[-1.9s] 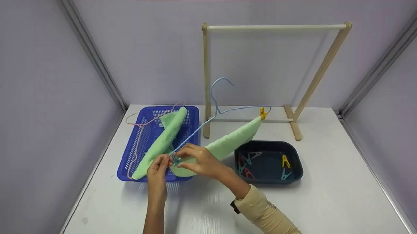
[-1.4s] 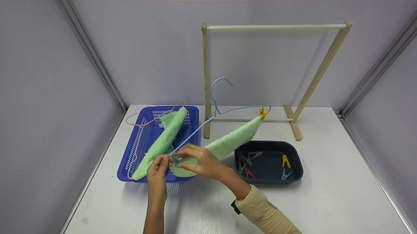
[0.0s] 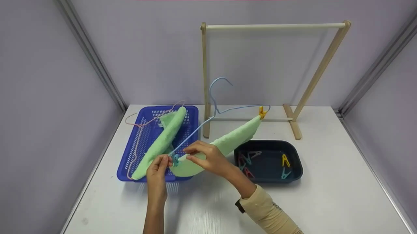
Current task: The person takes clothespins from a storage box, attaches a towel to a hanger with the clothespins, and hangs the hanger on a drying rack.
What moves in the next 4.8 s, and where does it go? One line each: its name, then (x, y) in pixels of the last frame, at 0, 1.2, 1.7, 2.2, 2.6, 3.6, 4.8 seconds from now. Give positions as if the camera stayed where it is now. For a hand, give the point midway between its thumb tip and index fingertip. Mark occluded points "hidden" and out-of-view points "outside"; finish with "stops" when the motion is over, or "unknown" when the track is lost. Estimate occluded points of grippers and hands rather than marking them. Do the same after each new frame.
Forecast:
light green towel: (222, 145) (224, 141) (213, 152) (214, 152) (216, 151) stops
right hand: (184, 155) (194, 149) (199, 146) (206, 143) (213, 139) (231, 130) (249, 123)

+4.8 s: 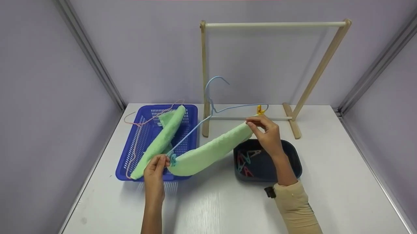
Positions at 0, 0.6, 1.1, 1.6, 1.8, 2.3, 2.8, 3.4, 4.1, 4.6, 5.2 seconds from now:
blue wire hanger: (212, 114) (212, 114) (213, 114) (213, 114) (213, 114) (214, 115) (212, 114) (212, 113) (219, 108) (223, 109) (227, 102)
light green towel: (216, 149) (216, 149) (216, 149) (216, 149) (216, 149) (217, 149) (217, 150) (217, 150) (221, 148) (222, 146) (226, 144)
yellow clothespin: (260, 110) (260, 111) (260, 112) (261, 112) (260, 112) (262, 113) (262, 114) (262, 115) (269, 115) (270, 114) (275, 112)
teal clothespin: (173, 159) (173, 159) (173, 160) (173, 160) (173, 159) (173, 160) (173, 160) (174, 160) (179, 157) (178, 153) (183, 148)
right hand: (248, 122) (256, 118) (264, 113) (269, 110) (271, 109) (268, 110) (268, 110) (268, 110) (275, 109) (277, 108) (282, 106)

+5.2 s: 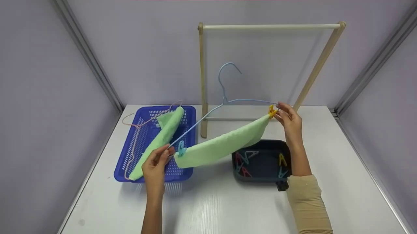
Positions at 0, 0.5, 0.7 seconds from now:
blue wire hanger: (225, 103) (228, 85) (230, 76)
light green towel: (224, 144) (229, 136) (229, 128)
yellow clothespin: (272, 112) (276, 99) (276, 93)
teal clothespin: (181, 148) (188, 134) (190, 124)
left hand: (166, 148) (171, 133) (171, 124)
right hand: (279, 106) (282, 95) (283, 88)

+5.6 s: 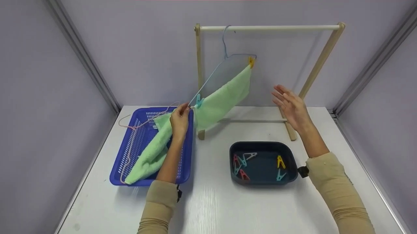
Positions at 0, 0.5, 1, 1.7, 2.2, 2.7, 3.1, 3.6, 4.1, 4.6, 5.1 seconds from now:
left hand: (187, 106) (181, 111) (164, 142) (116, 166) (121, 163) (124, 158) stops
right hand: (280, 89) (277, 100) (267, 119) (258, 144) (255, 151) (262, 153) (264, 154) (265, 153) (262, 153) (245, 156) (243, 156)

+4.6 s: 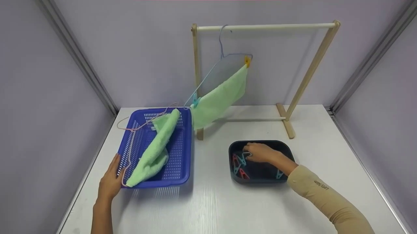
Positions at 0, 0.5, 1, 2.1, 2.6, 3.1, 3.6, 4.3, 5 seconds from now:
teal clothespin: (242, 160) (242, 160) (243, 160) (240, 159) (243, 159) (250, 159) (254, 159) (258, 160) (259, 162)
right hand: (245, 155) (242, 156) (241, 159) (238, 158) (241, 159) (247, 159) (252, 159) (256, 160) (257, 161)

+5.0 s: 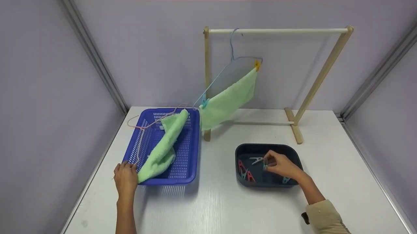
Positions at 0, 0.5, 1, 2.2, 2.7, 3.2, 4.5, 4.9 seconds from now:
pink wire hanger: (143, 128) (144, 118) (146, 121) (152, 134) (156, 138) (158, 139) (157, 151) (159, 139)
light green towel: (164, 147) (163, 147) (163, 149) (166, 156) (166, 160) stops
left hand: (131, 166) (124, 164) (123, 170) (111, 182) (113, 182) (117, 179) (106, 188) (108, 180)

